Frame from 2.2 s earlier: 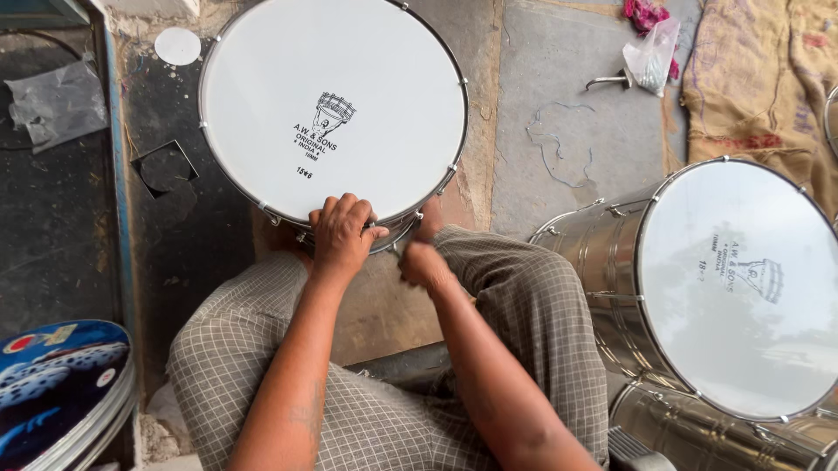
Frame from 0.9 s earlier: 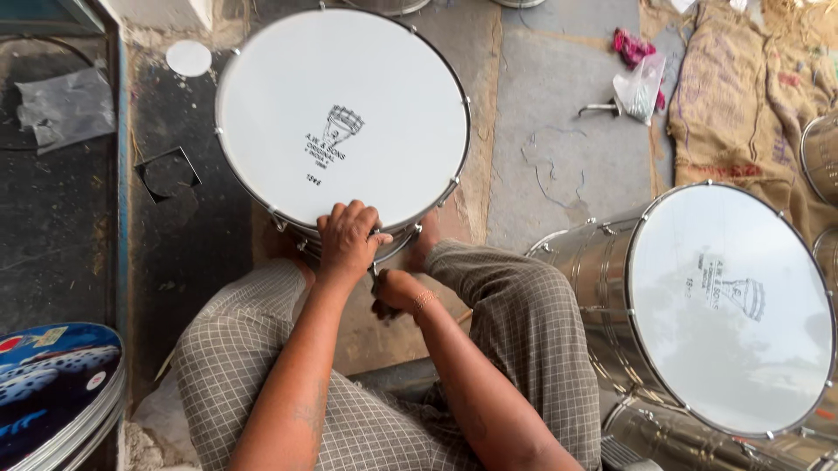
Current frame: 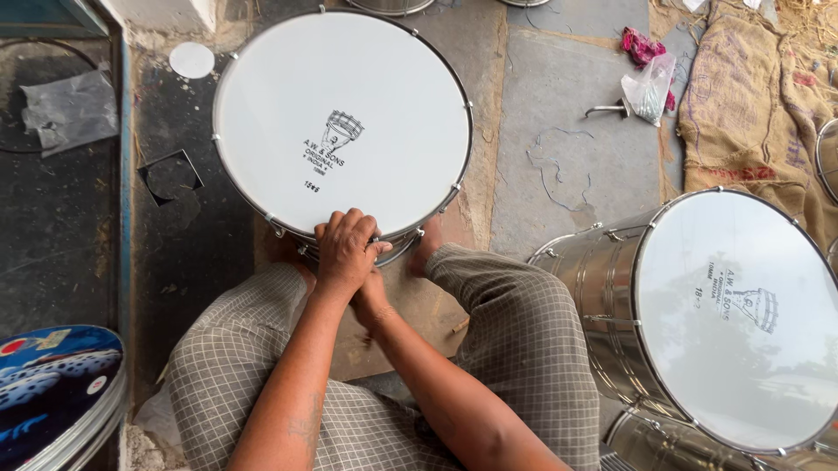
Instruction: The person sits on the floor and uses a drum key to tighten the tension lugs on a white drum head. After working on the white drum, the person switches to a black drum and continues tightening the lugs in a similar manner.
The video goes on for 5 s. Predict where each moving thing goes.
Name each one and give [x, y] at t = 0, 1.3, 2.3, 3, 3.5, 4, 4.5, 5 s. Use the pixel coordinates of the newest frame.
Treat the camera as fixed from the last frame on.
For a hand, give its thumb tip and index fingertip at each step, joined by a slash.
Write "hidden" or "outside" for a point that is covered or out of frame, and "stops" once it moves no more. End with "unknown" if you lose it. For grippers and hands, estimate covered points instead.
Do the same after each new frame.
small metal wrench (drum key): hidden hidden hidden [390, 299] [385, 287] [380, 274] [387, 290] [380, 280]
left hand: [390, 247]/[374, 235] [391, 246]/[374, 235] [393, 247]/[376, 234] [392, 243]/[373, 234] [394, 250]/[378, 237] [393, 249]/[377, 239] [390, 243]/[372, 230] [380, 258]/[382, 202]
right hand: [347, 262]/[343, 257] [327, 268]/[337, 259] [337, 275]/[336, 266] [387, 309]/[394, 321] [347, 278]/[345, 276] [368, 272]/[363, 275] [391, 298]/[391, 305] [382, 289]/[380, 294]

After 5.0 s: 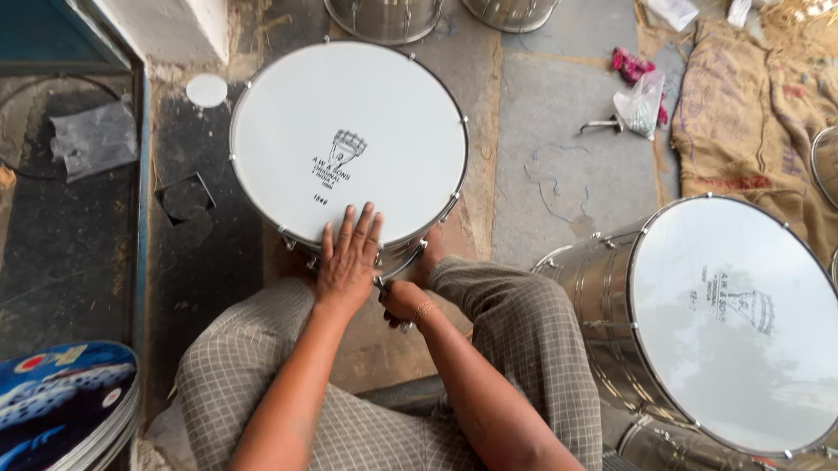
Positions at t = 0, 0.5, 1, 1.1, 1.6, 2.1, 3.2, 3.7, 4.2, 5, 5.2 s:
steel drum with white printed head: [348, 150] [344, 150] [344, 145] [345, 145] [345, 145] [355, 147] [320, 150] [321, 147] [333, 145] stops
small metal wrench (drum key): [382, 288] [364, 281] [367, 279] [364, 280] [367, 277] [401, 265] [414, 244] [363, 280] [382, 274] stops
left hand: [380, 264]/[379, 210] [383, 261]/[356, 241] [386, 256]/[357, 245] [386, 256]/[357, 246] [385, 256]/[356, 244] [278, 191]/[260, 198] [381, 243]/[368, 237] stops
right hand: [383, 297]/[382, 302] [356, 284]/[354, 279] [350, 280]/[355, 277] [344, 274]/[347, 272] [356, 278]/[354, 271] [413, 252]/[408, 253] [404, 249]/[401, 246] [345, 282]/[343, 281] [381, 279]/[381, 285] [352, 270]/[351, 273] [382, 275]/[382, 281]

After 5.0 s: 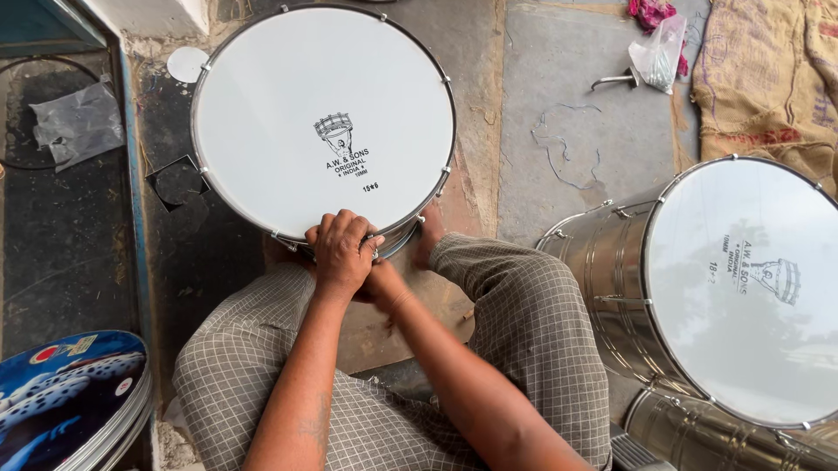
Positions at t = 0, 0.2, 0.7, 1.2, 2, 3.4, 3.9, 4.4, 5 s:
steel drum with white printed head: [323, 127] [323, 132] [321, 131] [321, 131] [319, 128] [319, 130] [314, 125] [326, 146] [316, 133]
small metal wrench (drum key): [387, 263] [387, 263] [372, 267] [386, 259] [384, 263] [371, 280] hidden hidden [358, 275]
left hand: [383, 238]/[370, 234] [382, 240]/[370, 235] [379, 239]/[369, 234] [381, 239]/[369, 235] [380, 237]/[368, 234] [373, 233]/[362, 229] [372, 242]/[352, 238] [337, 254]/[329, 242] [368, 241]/[356, 235]
right hand: [355, 262]/[354, 265] [386, 264]/[387, 271] [351, 273]/[348, 271] [398, 260]/[397, 263] [376, 270]/[379, 272] [368, 289]/[365, 289] [336, 266]/[338, 259] [374, 266]/[377, 271] [345, 288]/[346, 280]

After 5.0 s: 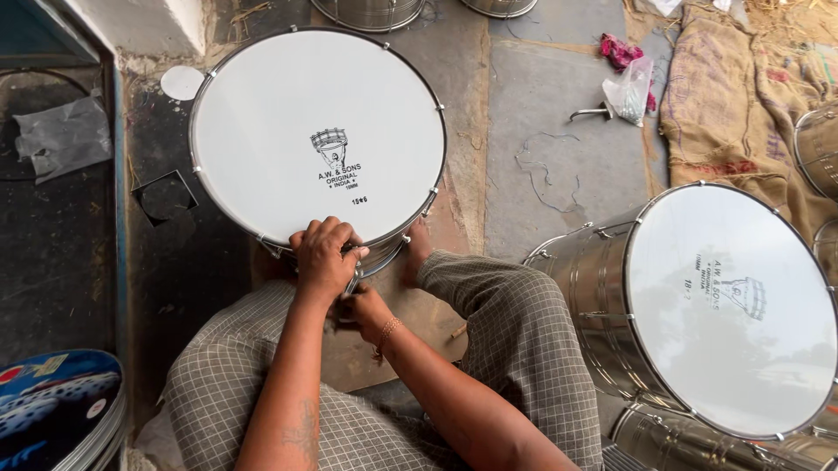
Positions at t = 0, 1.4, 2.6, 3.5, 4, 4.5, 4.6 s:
small metal wrench (drum key): [354, 285] hidden [369, 268] [365, 281] [363, 289] hidden hidden
right hand: [340, 298]/[341, 290] [336, 272]/[332, 274] [378, 276]/[379, 274] [331, 271]/[330, 276] [362, 293]/[360, 298] [329, 268]/[329, 265] [345, 274]/[348, 276]

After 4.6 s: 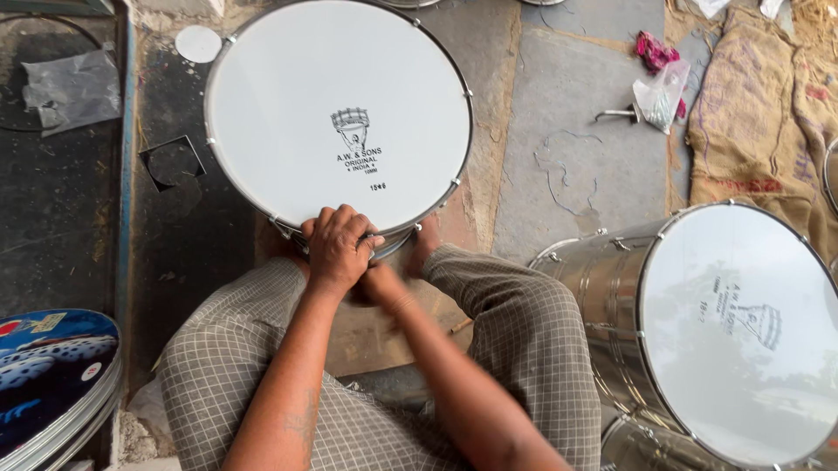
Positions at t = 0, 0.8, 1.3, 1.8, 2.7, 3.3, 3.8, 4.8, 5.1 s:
small metal wrench (drum key): hidden hidden [387, 260] [379, 266] [363, 278] [376, 267] [364, 282] [370, 279] [373, 272]
right hand: [350, 265]/[353, 267] [321, 263]/[329, 247] [388, 253]/[392, 260] [336, 271]/[335, 263] [354, 282]/[350, 286] [374, 278]/[367, 272] [352, 286]/[349, 284] [369, 291]/[364, 290] [325, 277]/[330, 253]

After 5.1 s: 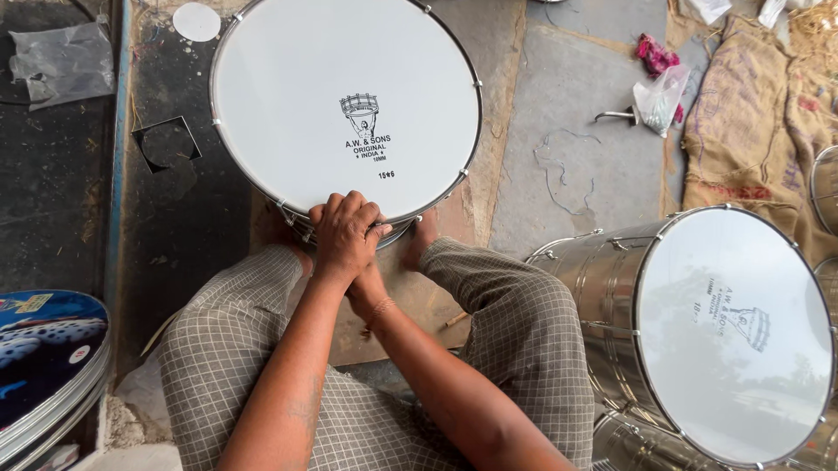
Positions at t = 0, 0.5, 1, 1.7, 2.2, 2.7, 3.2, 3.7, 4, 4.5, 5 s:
steel drum with white printed head: [346, 110] [348, 105] [345, 110] [348, 109] [356, 110] [369, 117] [382, 118] [385, 127] [380, 119] [385, 123] [375, 115]
small metal wrench (drum key): [376, 263] [381, 251] [369, 265] [381, 256] [378, 260] [417, 233] [451, 216] [378, 260] [373, 259] [386, 256] [353, 265]
left hand: [390, 229]/[377, 222] [387, 231]/[375, 226] [387, 230]/[376, 221] [389, 231]/[377, 226] [386, 206]/[339, 159] [259, 149]/[204, 140] [311, 200]/[312, 214] [400, 234]/[385, 216] [399, 233]/[383, 222] [382, 235]/[366, 224] [379, 235]/[360, 225]
right hand: [329, 265]/[335, 242] [385, 261]/[383, 271] [347, 265]/[340, 264] [380, 255]/[381, 267] [375, 261]/[384, 277] [405, 228]/[403, 237] [466, 185]/[460, 192] [369, 266]/[364, 268] [357, 257]/[350, 253] [390, 256]/[395, 263] [337, 264]/[336, 259]

